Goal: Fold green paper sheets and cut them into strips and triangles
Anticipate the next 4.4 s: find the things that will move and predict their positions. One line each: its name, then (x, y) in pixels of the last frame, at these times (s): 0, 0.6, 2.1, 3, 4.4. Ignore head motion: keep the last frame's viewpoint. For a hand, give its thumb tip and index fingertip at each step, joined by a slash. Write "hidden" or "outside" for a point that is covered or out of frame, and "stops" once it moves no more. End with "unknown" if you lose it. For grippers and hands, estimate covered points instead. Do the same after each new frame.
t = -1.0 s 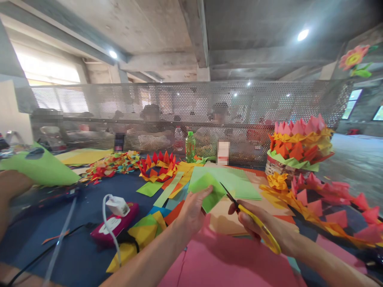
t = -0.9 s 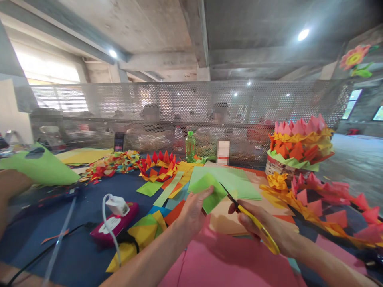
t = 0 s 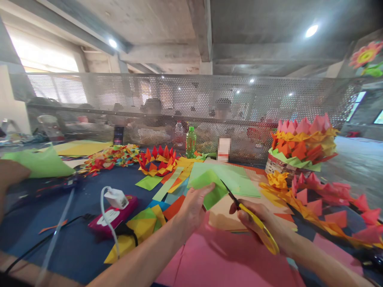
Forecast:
folded green paper: (209, 187) hidden (212, 190) (215, 195) (219, 199)
light green paper sheet: (225, 177) hidden (229, 180) (231, 183) (235, 184)

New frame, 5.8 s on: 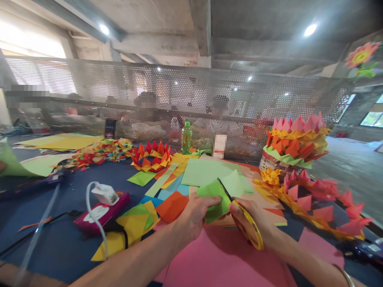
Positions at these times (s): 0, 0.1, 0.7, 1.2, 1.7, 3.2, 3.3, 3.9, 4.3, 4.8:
scissors with yellow and red handles: (240, 211) (240, 211) (238, 221) (240, 250) stops
folded green paper: (214, 199) (213, 199) (198, 181) (197, 181) (201, 191) (211, 185) (213, 188) (221, 191) (219, 189) (217, 195)
light green paper sheet: (233, 184) (233, 184) (223, 199) (223, 199) (223, 203) (233, 186) (234, 187) (239, 188) (241, 189) (241, 193)
left hand: (225, 197)/(224, 194) (226, 197)/(224, 194) (206, 178)/(203, 174) (206, 179)/(204, 176) (211, 188)/(208, 184) (218, 188)/(217, 180) (221, 193)/(219, 188) (217, 200)/(223, 202) (219, 196)/(219, 189) (218, 202)/(221, 204)

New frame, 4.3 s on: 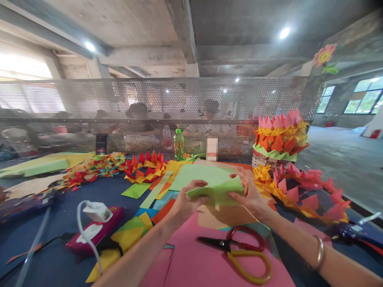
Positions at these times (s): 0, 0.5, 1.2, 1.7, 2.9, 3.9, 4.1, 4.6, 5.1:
folded green paper: (211, 192) (210, 198) (214, 199) stops
light green paper sheet: (227, 190) (229, 194) (226, 196) (228, 198) stops
left hand: (210, 199)/(210, 192) (211, 204)/(214, 206) (214, 208)/(216, 210) (216, 213)/(222, 212) (216, 207)/(215, 207) (210, 201)/(209, 193) (208, 203)/(208, 194) (211, 194)/(208, 191) unknown
right hand: (229, 191)/(237, 168) (228, 195)/(231, 175) (225, 201)/(224, 186) (222, 204)/(223, 188) (222, 201)/(222, 206) (222, 199)/(219, 199) (221, 200)/(217, 196) (221, 201)/(215, 195) (221, 203)/(220, 207)

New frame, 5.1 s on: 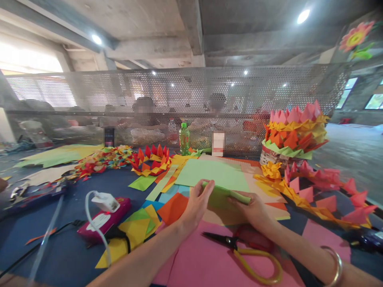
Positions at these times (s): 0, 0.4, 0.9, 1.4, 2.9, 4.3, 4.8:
folded green paper: (221, 196) (222, 196) (222, 195) (221, 197) (220, 197) (225, 188) (225, 187)
light green paper sheet: (236, 198) (237, 197) (239, 195) (240, 198) (241, 197) (247, 189) (247, 189)
right hand: (227, 199)/(227, 204) (227, 199)/(226, 203) (230, 195)/(227, 194) (229, 198)/(226, 198) (230, 200)/(228, 198) (234, 191)/(232, 191) unknown

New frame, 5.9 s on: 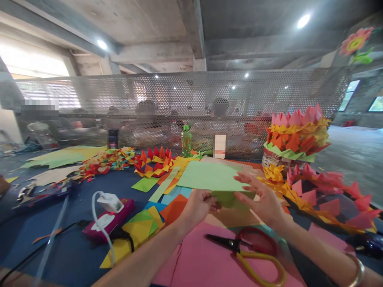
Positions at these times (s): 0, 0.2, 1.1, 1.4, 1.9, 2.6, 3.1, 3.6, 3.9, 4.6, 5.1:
scissors with yellow and red handles: (244, 250) (244, 250) (244, 250) (244, 250) (238, 248) (241, 212) (239, 207) (241, 208) stops
folded green paper: (226, 199) (226, 201) (230, 208) (231, 223) (196, 182) (187, 174) (190, 175) (197, 179) (202, 183) stops
light green paper sheet: (241, 200) (237, 204) (249, 222) (254, 236) (212, 173) (202, 163) (204, 158) (213, 162) (221, 169) stops
left hand: (219, 199)/(221, 203) (219, 203)/(226, 204) (223, 202)/(225, 205) (237, 220)/(241, 211) (204, 179)/(201, 175) (195, 170)/(192, 168) (197, 169)/(196, 168) (203, 174)/(202, 167) (207, 177)/(207, 171) stops
right hand: (236, 193)/(235, 178) (235, 197)/(230, 192) (236, 195)/(235, 199) (232, 205)/(231, 209) (248, 223)/(247, 224) (236, 216)/(229, 208) (232, 207)/(229, 205) (234, 206)/(230, 209) (231, 208)/(229, 211) (232, 207)/(230, 213) (231, 208)/(230, 216)

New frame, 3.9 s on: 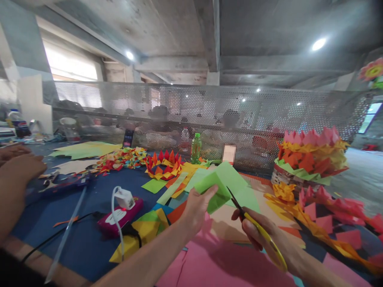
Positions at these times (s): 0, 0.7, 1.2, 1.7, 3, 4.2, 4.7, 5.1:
folded green paper: (213, 191) (215, 192) (215, 192) (215, 193) (221, 201) (226, 210) (229, 214) (230, 217)
light green paper sheet: (232, 179) (234, 180) (235, 181) (236, 182) (242, 189) (246, 195) (248, 196) (237, 190)
left hand: (219, 186)/(218, 179) (221, 187)/(220, 181) (221, 187)/(220, 181) (222, 187)/(220, 180) (229, 194)/(229, 187) (238, 205)/(237, 196) (242, 210)/(239, 200) (242, 213)/(243, 206)
right hand: (242, 220)/(238, 224) (243, 219)/(239, 226) (242, 220)/(239, 229) (239, 221)/(240, 230) (243, 222)/(243, 231) (244, 219)/(248, 233) (245, 221)/(246, 234) (244, 214)/(250, 233)

